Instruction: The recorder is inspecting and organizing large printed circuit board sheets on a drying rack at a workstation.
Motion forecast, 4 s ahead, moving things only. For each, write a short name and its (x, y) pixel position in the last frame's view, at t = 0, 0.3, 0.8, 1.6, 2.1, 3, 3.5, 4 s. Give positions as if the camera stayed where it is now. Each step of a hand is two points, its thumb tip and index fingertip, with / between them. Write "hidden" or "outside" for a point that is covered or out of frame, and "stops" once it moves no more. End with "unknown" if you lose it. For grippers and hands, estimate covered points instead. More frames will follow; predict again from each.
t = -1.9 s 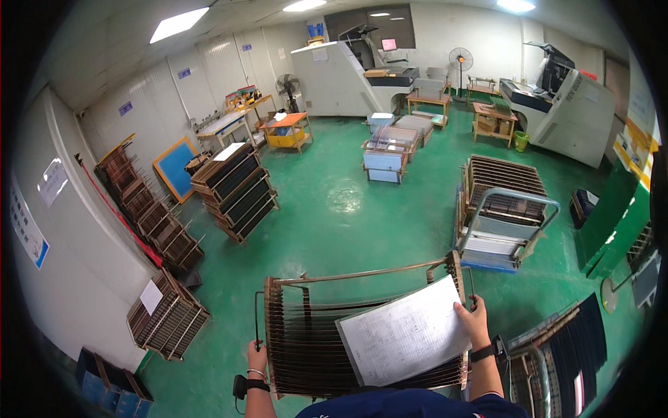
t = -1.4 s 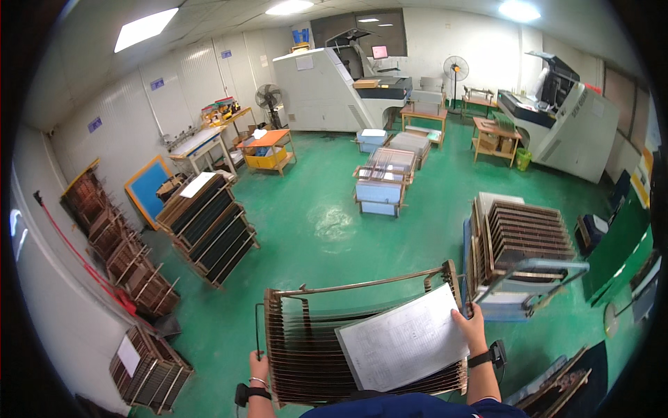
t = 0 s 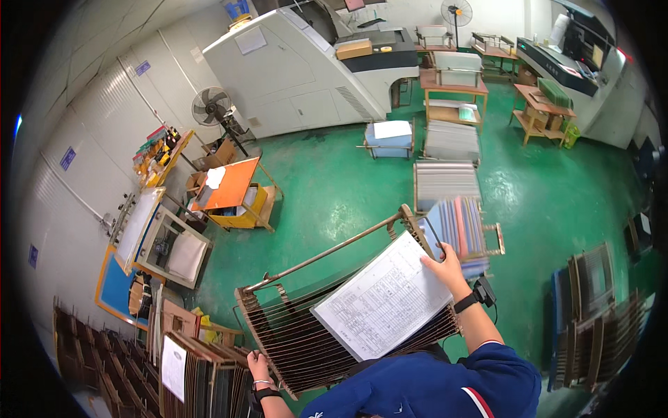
metal rack of dark circuit boards: (344, 311) (324, 241) (327, 176) (360, 148) (361, 165) (367, 166) stops
paper form in plastic sleeve: (382, 297) (358, 227) (353, 171) (376, 139) (379, 165) (381, 159) stops
left hand: (261, 353)/(258, 349) (252, 295)/(251, 294) (261, 208)/(260, 208) (300, 162)/(302, 163) (310, 173)/(311, 174) (322, 180)/(322, 184) (330, 156)/(333, 158) (341, 212)/(342, 219)
right hand: (423, 259)/(439, 243) (390, 191)/(406, 183) (394, 142)/(401, 146) (416, 139)/(418, 144) (417, 164)/(419, 170) (379, 189)/(380, 193) (345, 218)/(347, 222) (271, 298)/(275, 300)

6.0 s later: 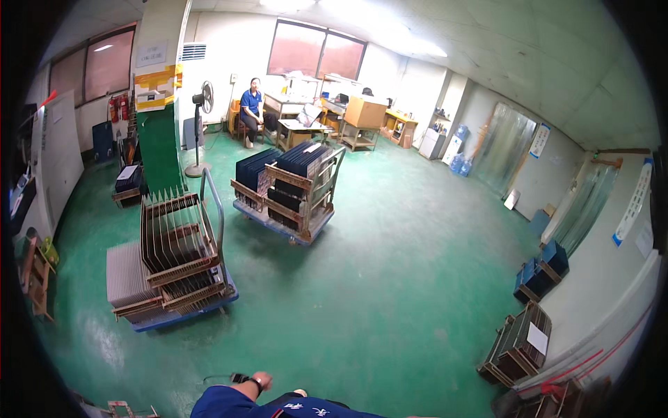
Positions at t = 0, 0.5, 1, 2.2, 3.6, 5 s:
left hand: (271, 382)/(270, 383) (297, 350)/(299, 351) (319, 294)/(319, 297) (365, 217)/(366, 219) (366, 174)/(366, 175) (355, 148)/(354, 151)
right hand: (371, 400)/(367, 402) (387, 356)/(384, 360) (409, 290)/(406, 292) (431, 233)/(429, 235) (405, 174)/(403, 176) (373, 141)/(372, 142)

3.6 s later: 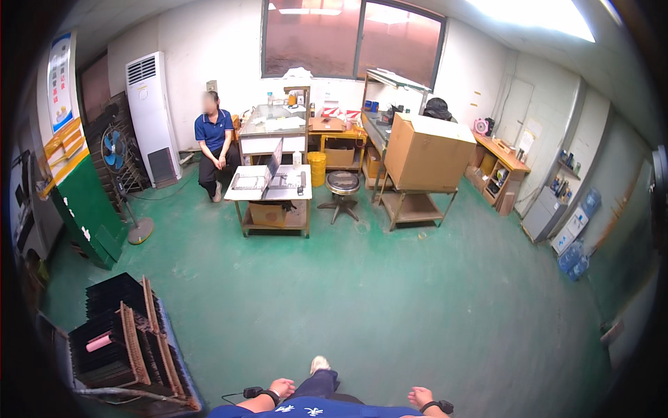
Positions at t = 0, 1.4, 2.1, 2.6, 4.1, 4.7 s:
left hand: (288, 384)/(293, 383) (355, 264)/(355, 267) (361, 214)/(359, 222) (363, 193)/(361, 202) (342, 180)/(343, 183) (333, 189)/(333, 190)
right hand: (414, 390)/(412, 390) (414, 240)/(412, 242) (391, 217)/(389, 218) (378, 192)/(375, 194) (339, 171)/(338, 174) (325, 185)/(325, 188)

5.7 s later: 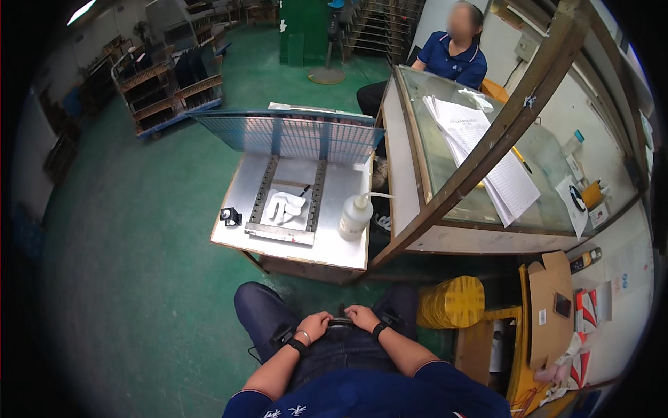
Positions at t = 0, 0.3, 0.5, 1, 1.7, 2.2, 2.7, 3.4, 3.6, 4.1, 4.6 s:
left hand: (328, 320)/(330, 319) (326, 321)/(328, 319) (325, 320)/(327, 319) (322, 319)/(324, 318) (316, 323)/(319, 321) (331, 337)/(331, 333) (344, 323)/(347, 319) (342, 239)/(347, 233) (329, 209)/(335, 204) (311, 200)/(316, 196) (314, 219)/(317, 215)
right hand: (349, 312)/(345, 310) (346, 312)/(343, 310) (345, 311)/(342, 309) (343, 310)/(340, 308) (338, 304)/(333, 302) (335, 302)/(329, 299) (344, 303)/(338, 300) (385, 313)/(381, 307) (420, 305)/(419, 296) (422, 302)/(426, 292) (420, 299)/(422, 289)

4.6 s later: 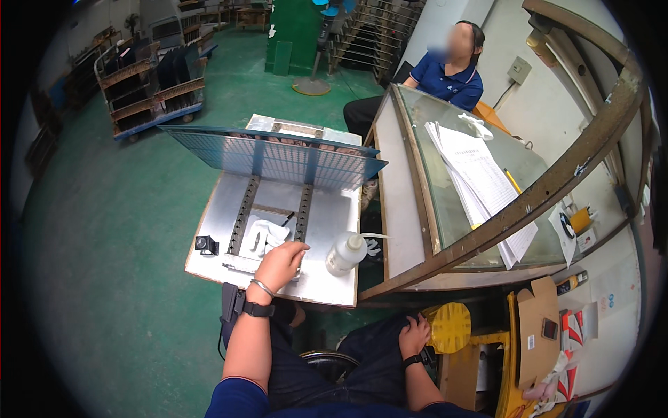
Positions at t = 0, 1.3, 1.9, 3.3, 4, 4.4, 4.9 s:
blue circuit board with eight copper patterns: (280, 141) (280, 141) (280, 141) (280, 141) (280, 141) (280, 141) (254, 141)

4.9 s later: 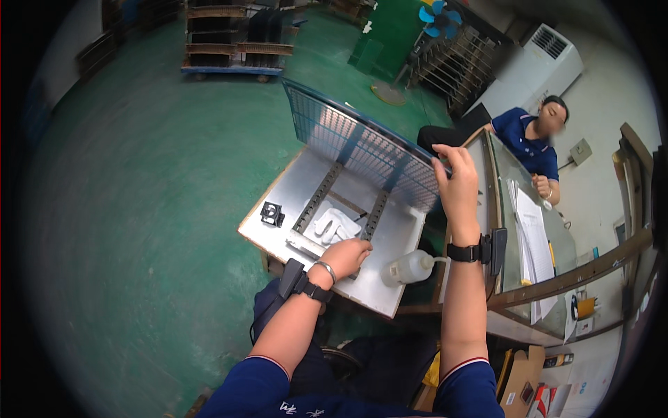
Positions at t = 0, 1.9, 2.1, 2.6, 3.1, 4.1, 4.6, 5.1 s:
blue circuit board with eight copper patterns: (363, 136) (403, 94) (423, 77) (524, 83) (257, 186) (250, 272) (232, 258) (231, 256)
left hand: (367, 253)/(368, 250) (366, 254)/(368, 251) (361, 254)/(363, 251) (299, 241)/(308, 236) (143, 320)/(155, 292) (184, 345)/(183, 329) (178, 352)/(175, 332) (179, 356)/(177, 332)
right hand: (438, 162)/(440, 151) (493, 101)/(498, 98) (537, 99)/(537, 96) (652, 182)/(647, 160) (413, 226)/(397, 226) (371, 302)/(356, 293) (368, 296)/(358, 291) (364, 295)/(354, 296)

